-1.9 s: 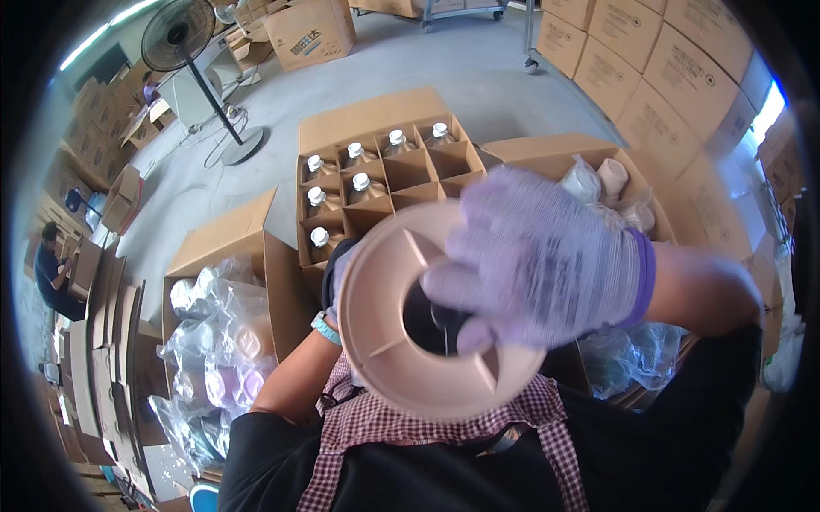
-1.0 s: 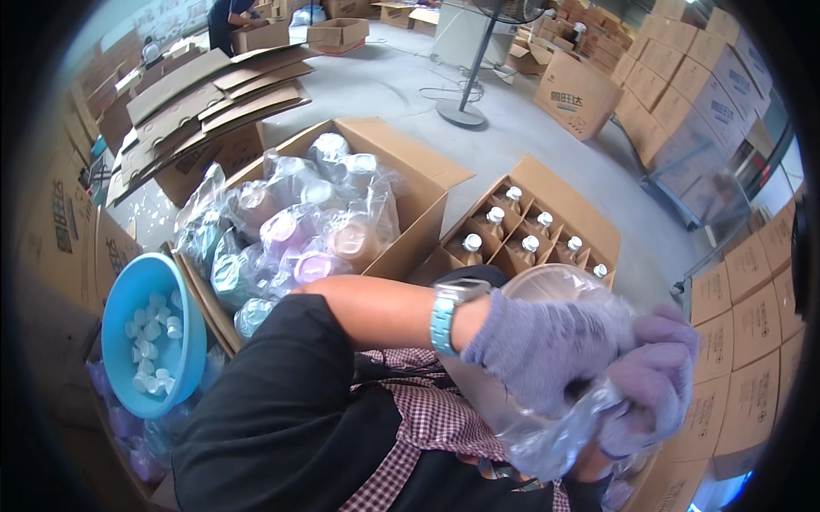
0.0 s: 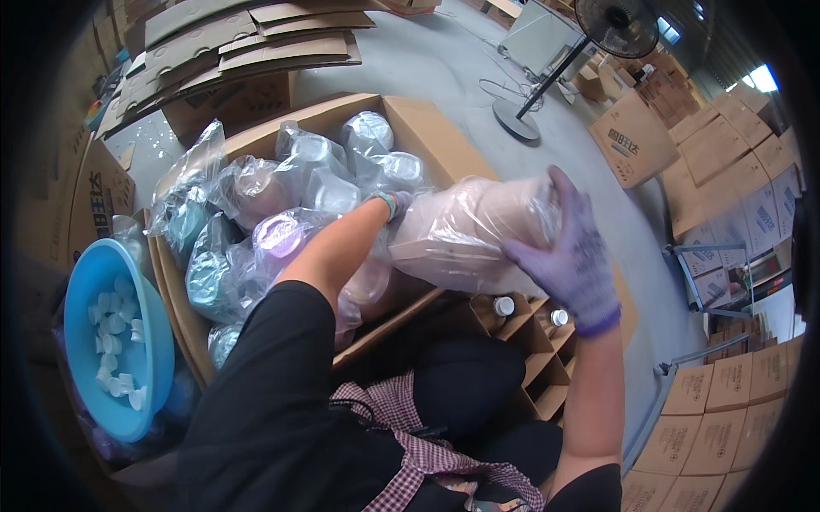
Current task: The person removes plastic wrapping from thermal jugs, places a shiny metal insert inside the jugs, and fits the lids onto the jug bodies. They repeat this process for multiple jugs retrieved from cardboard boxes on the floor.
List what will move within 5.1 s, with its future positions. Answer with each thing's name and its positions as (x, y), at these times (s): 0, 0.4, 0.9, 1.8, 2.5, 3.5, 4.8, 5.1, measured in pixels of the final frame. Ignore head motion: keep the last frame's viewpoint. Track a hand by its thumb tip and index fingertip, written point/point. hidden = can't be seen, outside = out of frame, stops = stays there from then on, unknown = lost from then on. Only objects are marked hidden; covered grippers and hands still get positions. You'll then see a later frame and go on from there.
pink thermal jug in plastic: (471, 233) (424, 242) (444, 234) stops
clear plastic bag: (461, 241) (419, 248) (451, 253) stops
white thermal jug body: (333, 196) (333, 196) (333, 196) (579, 362) (583, 429) (583, 429) (583, 429) (591, 420)
clear plastic bag: (333, 200) (333, 200) (333, 200) (575, 369) (554, 461) stops
white round lid with black center: hidden hidden hidden hidden (596, 363) (621, 328) (582, 272) (572, 330)
shiny metal insert: (553, 322) (553, 322) (553, 322) (553, 322) (553, 322) (553, 322) (553, 322) (545, 307)
left hand: (423, 212)/(416, 216) (368, 153)/(361, 163) (308, 219)/(305, 214) (595, 438)/(649, 331) (505, 363)/(520, 345) (650, 408)/(656, 333) (622, 285)/(615, 299) (657, 364)/(623, 375)
right hand: (514, 243)/(557, 172) (415, 248)/(440, 222) (405, 450)/(372, 396) (593, 437)/(617, 403) (543, 498)/(561, 476) (670, 400)/(678, 370) (597, 316)/(577, 296) (543, 292)/(550, 284)

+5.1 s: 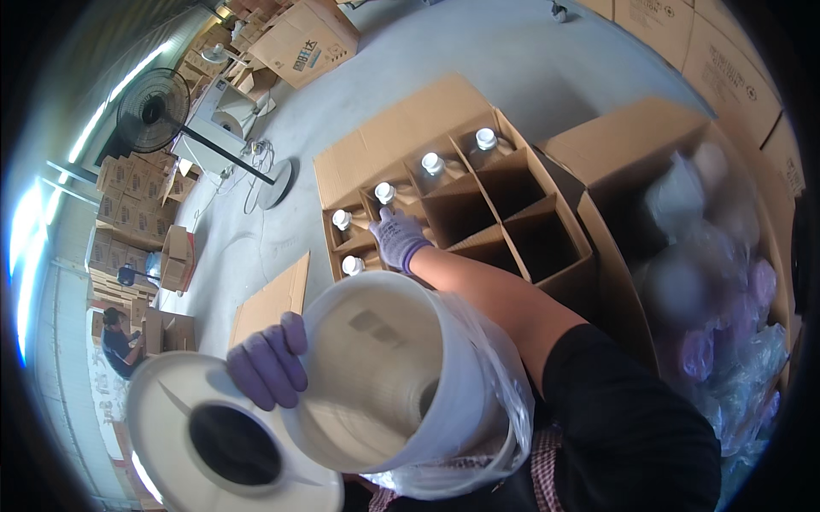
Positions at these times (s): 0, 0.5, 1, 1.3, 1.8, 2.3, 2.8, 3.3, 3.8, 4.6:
white thermal jug body: (404, 378) (413, 387) (413, 387) (413, 387) (413, 387) (430, 396) (422, 379) (439, 367) (394, 412) (427, 396)
white round lid with black center: (233, 442) (242, 363) (246, 354) (297, 411) (276, 227) (411, 270) (412, 263) (422, 266) (372, 305) (399, 267)
shiny metal insert: (401, 241) (321, 189) (254, 282) (352, 396) (352, 396) hidden hidden hidden hidden hidden
left hand: (223, 398)/(268, 403) (250, 339)/(244, 307) (209, 312)/(193, 264) (268, 402)/(283, 361) (198, 368)/(210, 303) (278, 401)/(330, 317) (249, 368)/(321, 301) (348, 376)/(333, 335) (270, 310)/(299, 285) (301, 278)/(330, 302)
right hand: (380, 246)/(378, 230) (288, 163)/(291, 138) (336, 349)/(369, 167) (364, 341)/(340, 277) (286, 223)/(274, 213) (455, 403)/(435, 315) (456, 385)/(438, 298) (451, 236)/(429, 263) (346, 473)/(306, 432) (347, 386)/(364, 372)

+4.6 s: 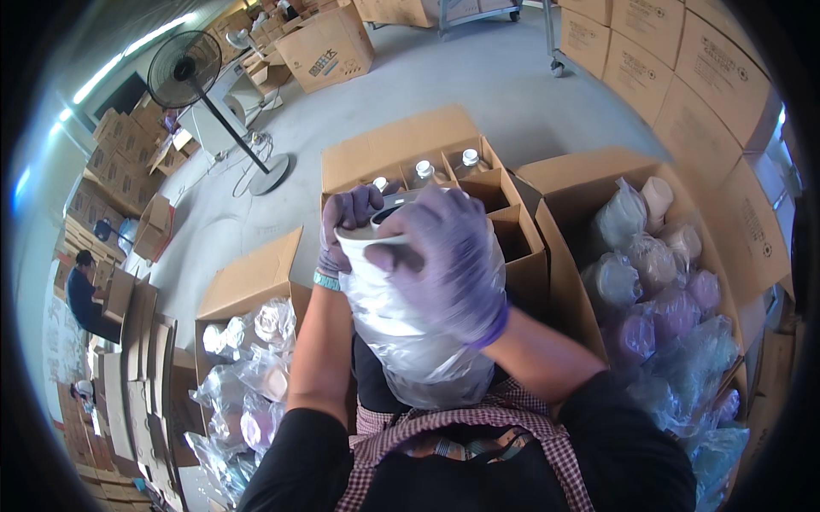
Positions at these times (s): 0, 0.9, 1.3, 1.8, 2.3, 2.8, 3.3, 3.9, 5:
white thermal jug body: (413, 314) (470, 440) (467, 406) (434, 338) (401, 379) (380, 396) (376, 382) (376, 380) (394, 366)
clear plastic bag: (423, 358) (506, 306) (439, 418) (408, 375) (357, 413) (319, 403) (359, 368) (359, 356) (400, 362)
white round lid with black center: (400, 221) (475, 446) (492, 382) (433, 253) (429, 283) (407, 303) (405, 290) (404, 274) hidden
left hand: (340, 195)/(353, 222) (461, 310)/(473, 290) (409, 396)/(417, 349) (403, 377)/(401, 336) (376, 359)/(336, 319) (284, 231)/(264, 219) (362, 345)/(346, 244) (363, 296)/(368, 270) (267, 397)/(277, 377)
right hand: (374, 252)/(396, 231) (482, 445)/(544, 415) (489, 396)/(481, 381) (531, 225)/(522, 183) (525, 341)/(529, 243) (437, 379)/(458, 310) (410, 340)/(396, 282) (413, 328)/(422, 301) (482, 383)/(481, 356)

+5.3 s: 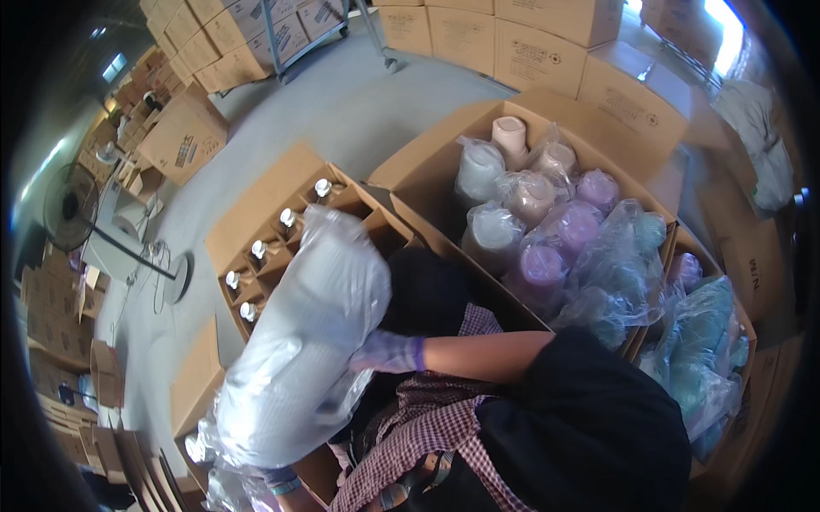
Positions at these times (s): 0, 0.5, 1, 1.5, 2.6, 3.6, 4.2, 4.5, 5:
white thermal jug body: (304, 346) (480, 162) (447, 199) stops
clear plastic bag: (307, 335) (481, 158) (447, 199) stops
pink thermal jug with handle: (509, 140) (509, 140) (509, 140) (510, 138) (421, 288) (448, 352) (430, 341) (382, 358) (279, 365)
pink round lid with black center: hidden hidden hidden hidden hidden (305, 372) (300, 374) (229, 374) (139, 425)
left hand: (247, 413)/(240, 394) (291, 358)/(297, 345) (272, 387)/(282, 379) (257, 398)/(261, 391) (261, 362)/(294, 325) (322, 377)/(318, 351) (302, 358)/(309, 343) (247, 406)/(236, 382) (188, 442)/(178, 426)
right hand: (362, 372)/(348, 361) (509, 188)/(511, 187) (475, 200)/(478, 197) (511, 177)/(515, 175) (472, 304)/(426, 240) (603, 330)/(583, 275) (550, 335)/(538, 288) (531, 292)/(503, 333) (422, 337)/(380, 291)

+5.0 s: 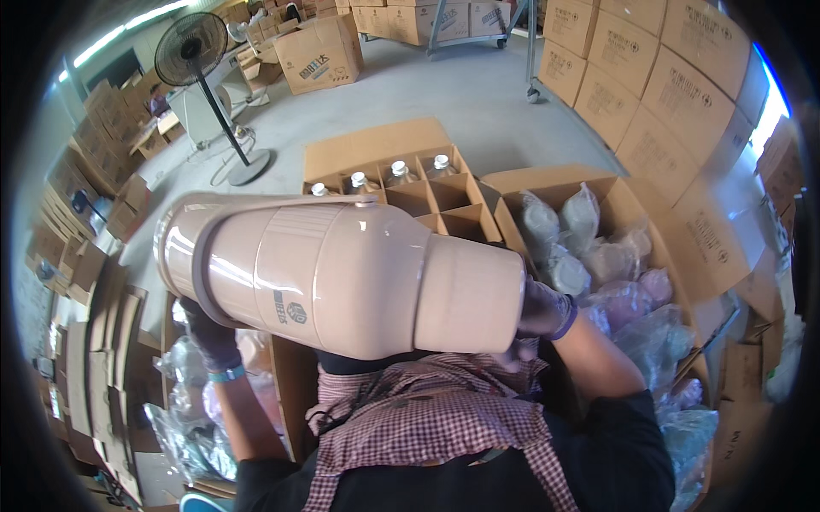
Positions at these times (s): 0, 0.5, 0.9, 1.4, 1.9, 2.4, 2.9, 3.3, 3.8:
pink thermal jug with handle: (340, 275) (314, 252) (381, 270) (398, 273) (398, 282) stops
pink round lid with black center: (170, 246) (206, 224) (359, 195) (377, 210) (357, 168) (349, 211) (259, 275) (245, 300) (172, 195)
shiny metal insert: (324, 266) (324, 266) (324, 266) (324, 266) (324, 271) (325, 275) (326, 278) (313, 236) (269, 119)
left hand: (195, 296)/(191, 278) (205, 275)/(207, 251) (325, 213)/(347, 204) (382, 240)/(380, 201) (383, 207)/(346, 142) (355, 236)/(342, 211) (244, 295)/(258, 280) (263, 311)/(284, 295) (236, 181)/(221, 144)
right hand: (498, 305)/(483, 254) (447, 287)/(467, 234) (367, 252)/(382, 187) (403, 181)/(393, 175) (386, 136)/(344, 154) (334, 234)/(336, 209) (335, 288)/(316, 266) (303, 231)/(298, 215) (381, 214)/(407, 105)

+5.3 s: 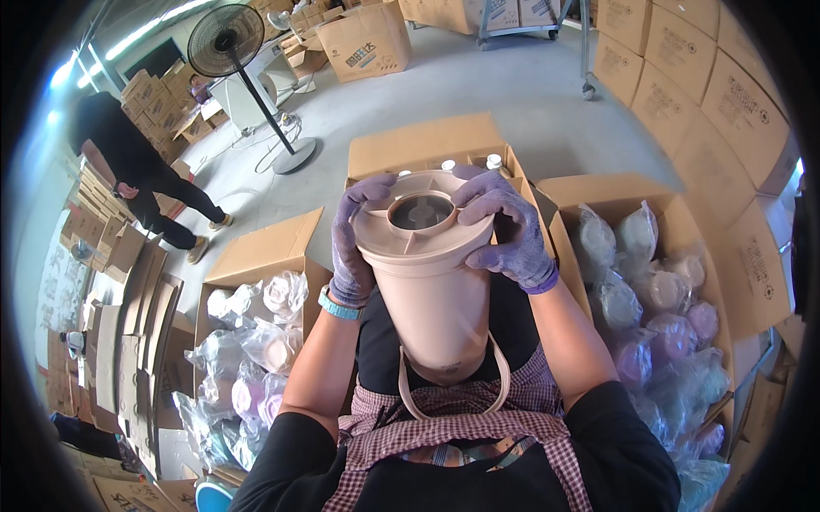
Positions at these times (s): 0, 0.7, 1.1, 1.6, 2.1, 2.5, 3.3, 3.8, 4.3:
pink thermal jug with handle: (433, 294) (435, 291) (427, 294) (441, 298) (444, 296) (445, 304) (430, 297) (478, 355) (434, 283)
pink round lid with black center: (422, 218) (422, 207) (415, 213) (424, 217) (424, 211) (432, 216) (418, 213) (488, 348) (428, 229)
left hand: (338, 220)/(385, 194) (361, 209)/(385, 216) (365, 193)/(383, 211) (365, 200)/(396, 217) (445, 277)/(400, 216) (440, 252)/(420, 226) (373, 195)/(373, 218) (446, 279)/(449, 270) (385, 344)/(390, 317)
right hand: (459, 268)/(466, 222) (478, 189)/(462, 207) (469, 212)/(459, 218) (466, 222)/(457, 220) (491, 206)/(469, 201) (479, 248)/(470, 216) (427, 225)/(451, 223) (496, 351)/(543, 323) (564, 293)/(565, 293)

